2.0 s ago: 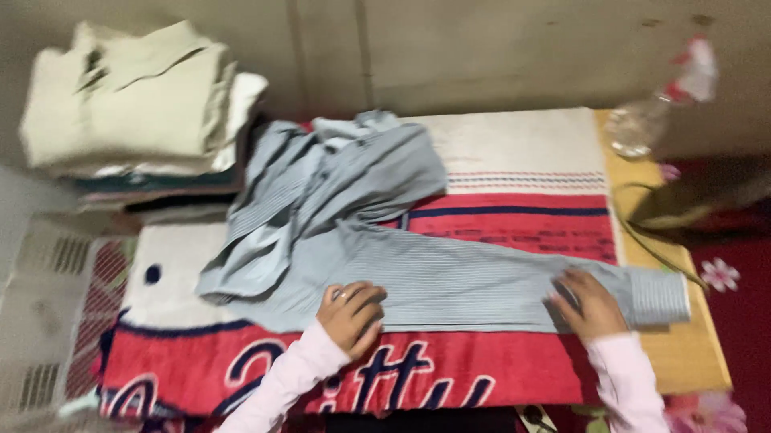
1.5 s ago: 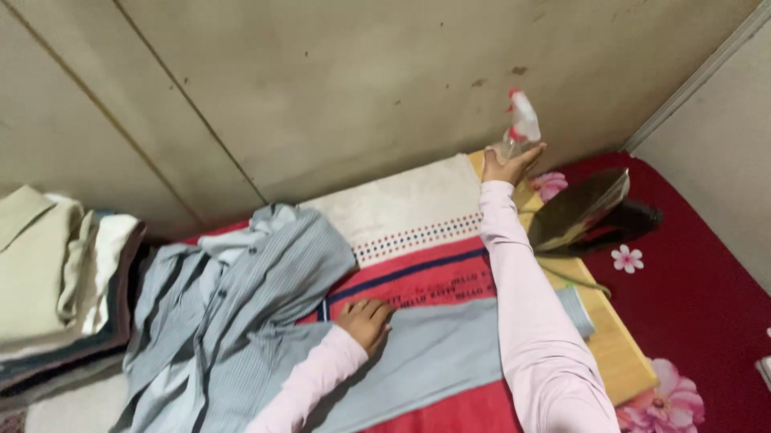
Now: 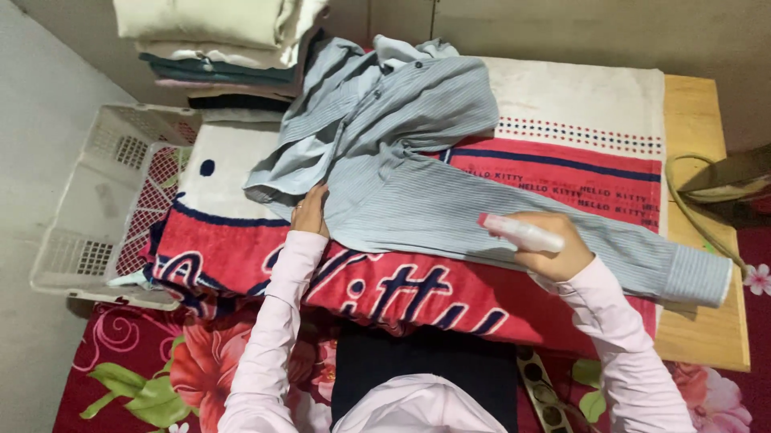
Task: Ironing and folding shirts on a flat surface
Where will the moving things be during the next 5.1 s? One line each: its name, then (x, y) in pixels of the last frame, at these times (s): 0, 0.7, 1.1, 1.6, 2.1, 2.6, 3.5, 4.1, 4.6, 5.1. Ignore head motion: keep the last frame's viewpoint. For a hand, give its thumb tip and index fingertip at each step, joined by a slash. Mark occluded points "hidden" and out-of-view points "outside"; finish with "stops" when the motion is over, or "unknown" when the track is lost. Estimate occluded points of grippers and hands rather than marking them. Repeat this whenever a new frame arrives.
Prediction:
clear spray bottle with pink nozzle: (528, 238) (646, 286) (695, 310) (689, 200) (646, 103) (627, 109) stops
black corded clothes iron: (735, 186) (735, 186) (735, 186) (735, 186) (735, 186) (735, 186) (743, 191) (487, 214) (518, 191) (466, 206)
left hand: (323, 206)/(328, 183) (461, 258)/(465, 243) (534, 259)/(531, 263) (544, 275)/(543, 274) (574, 295)/(576, 290) (604, 280)/(602, 280) (520, 264)/(517, 261) (469, 269)/(465, 277) (467, 270)/(461, 277) (453, 268)/(445, 277)
right hand: (512, 258)/(497, 231) (625, 297)/(615, 255) (675, 317)/(686, 298) (649, 184)/(680, 153) (617, 88)/(649, 69) outside (751, 223)/outside (481, 208)/(499, 191) (506, 185)/(527, 170) (451, 202)/(469, 184)

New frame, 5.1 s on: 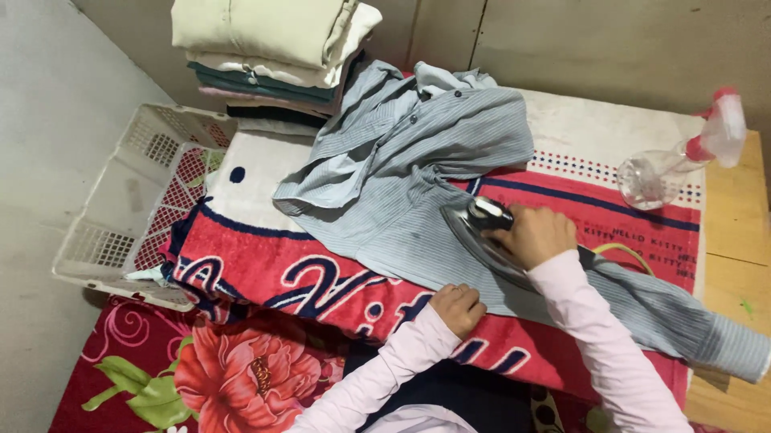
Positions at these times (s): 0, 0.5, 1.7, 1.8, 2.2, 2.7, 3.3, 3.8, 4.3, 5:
black corded clothes iron: (504, 241) (496, 235) (501, 263) (523, 274) (456, 255) (455, 267) (457, 272) (490, 251) (499, 244) (563, 274)
left hand: (484, 303)/(475, 311) (476, 306)/(471, 305) (366, 274)/(372, 266) (358, 273)/(367, 265) (356, 264)/(353, 265) (352, 261)/(354, 258) (337, 261)/(340, 261) (384, 232)/(384, 212) (397, 194)/(406, 173) (444, 237)/(441, 203)
right hand: (490, 237)/(509, 220) (482, 231)/(505, 218) (497, 249)/(498, 242) (528, 262)/(521, 253) (450, 242)/(451, 237) (447, 255)/(446, 245) (449, 263)/(447, 251) (482, 235)/(490, 224) (495, 224)/(498, 215) (564, 251)/(566, 246)

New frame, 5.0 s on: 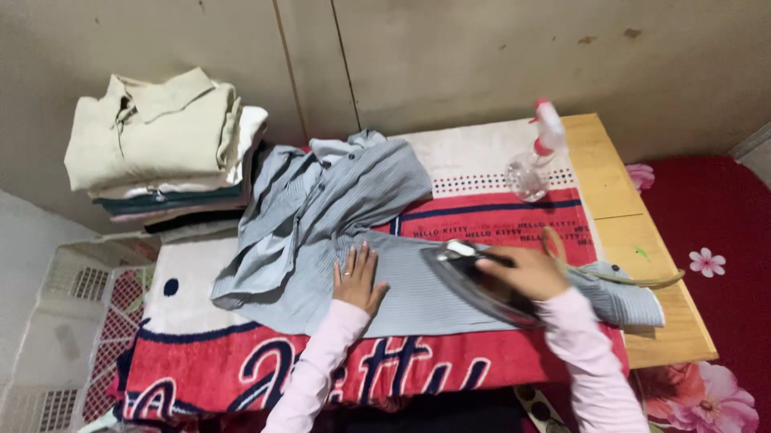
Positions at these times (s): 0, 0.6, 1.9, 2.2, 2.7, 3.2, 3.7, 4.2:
black corded clothes iron: (488, 281) (437, 273) (395, 274) (443, 286) (492, 269) (430, 265) (442, 268) (440, 279)
left hand: (385, 281)/(372, 251) (339, 273)/(331, 251) (293, 282)/(297, 265) (300, 282)/(300, 269) (414, 277)/(418, 268) (435, 244)/(431, 244) (451, 258)/(434, 252) (442, 279)/(427, 268)
right hand: (478, 263)/(482, 256) (427, 258)/(431, 250) (381, 260)/(387, 253) (428, 278)/(428, 269) (487, 277)/(487, 245) (488, 299)/(487, 272) (606, 287)/(616, 283) (617, 291)/(651, 304)

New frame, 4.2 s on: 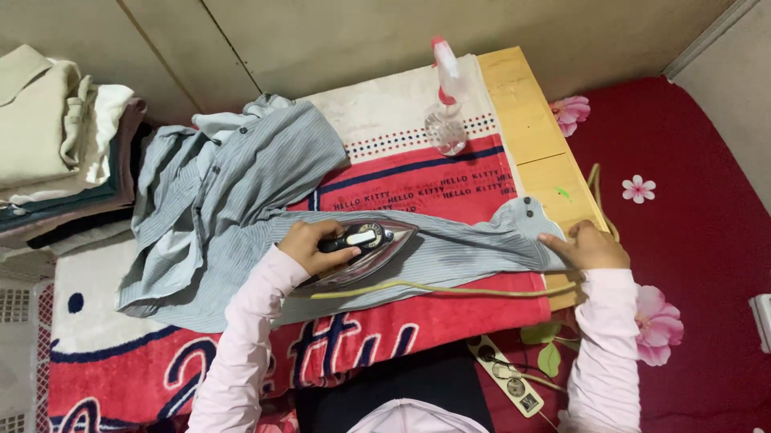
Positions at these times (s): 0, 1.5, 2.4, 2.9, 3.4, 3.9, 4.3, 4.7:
black corded clothes iron: (355, 253) (460, 220) (361, 242) (466, 221) (476, 221) (504, 206) (495, 217) (385, 242)
left hand: (356, 252)/(341, 243) (488, 227)/(466, 213) (376, 240)/(356, 236) (497, 226)/(471, 215) (498, 227)/(475, 211) (521, 219)/(494, 205) (517, 222)/(487, 212) (402, 235)/(378, 227)
right hand: (538, 237)/(571, 244) (552, 196)/(547, 198) (553, 189)/(549, 196) (548, 189)/(545, 196) (545, 197)/(542, 203) (583, 189)/(574, 177) (593, 184)/(584, 177) (586, 179)/(581, 173)

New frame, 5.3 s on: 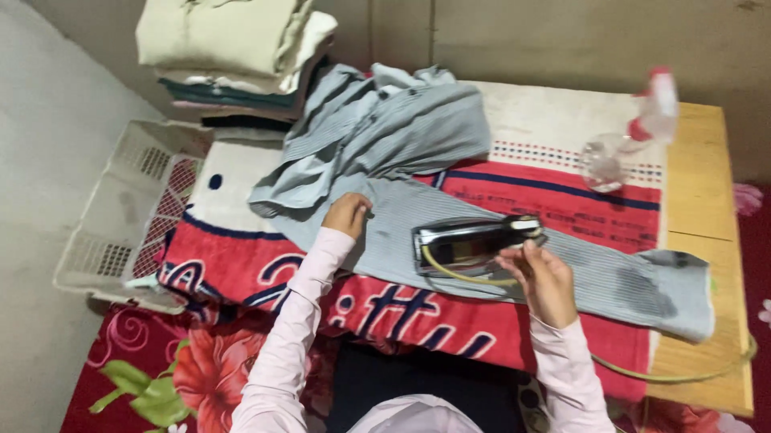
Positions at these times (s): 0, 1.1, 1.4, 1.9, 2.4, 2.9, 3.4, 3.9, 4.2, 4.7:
blue striped shirt: (328, 286) (328, 286) (328, 286) (328, 286) (328, 286) (378, 204) (383, 191) (390, 156) (365, 174) (278, 54)
black corded clothes iron: (479, 250) (451, 162) (677, 154) outside (770, 177) outside (739, 118) stops
left hand: (369, 206)/(373, 203) (352, 205)/(359, 203) (473, 234)/(466, 198) (512, 233)/(487, 199) (387, 197)/(359, 184) (285, 179)/(257, 198) (292, 171)/(266, 159) (319, 205)/(339, 191) (239, 174)/(246, 157) outside
right hand: (527, 244)/(512, 247) (427, 216)/(431, 226) (588, 246)/(584, 250) (748, 217)/outside (754, 239)/outside (744, 236)/outside (593, 239)/(595, 219) (386, 100)/(366, 81) (342, 124)/(347, 116) (375, 148)/(389, 111)

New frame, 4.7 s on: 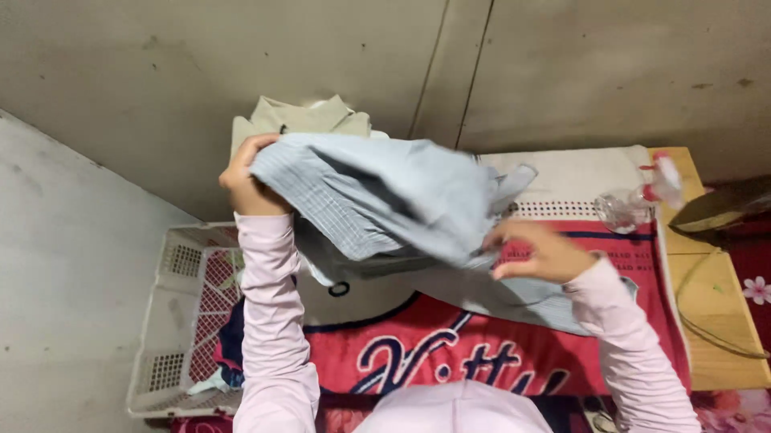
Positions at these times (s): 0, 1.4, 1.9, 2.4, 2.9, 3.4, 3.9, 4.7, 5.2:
blue striped shirt: (392, 210) (225, 201) (406, 227) (425, 256) (388, 290) (359, 267) (386, 248) (360, 263) (379, 264)
left hand: (291, 146)/(284, 143) (330, 239)/(338, 208) (359, 204)/(369, 179) (441, 241)/(411, 232) (315, 275)/(310, 273) (378, 217)/(363, 228) (399, 156)/(376, 161) (429, 265)/(444, 250) (444, 296)/(471, 267)
right hand: (493, 277)/(492, 242) (405, 249)/(395, 244) (479, 221)/(474, 198) (588, 275)/(593, 255) (540, 305)/(525, 284) (594, 290)/(591, 272) (621, 309)/(617, 291) (645, 312)/(638, 296) (644, 335)/(687, 318)

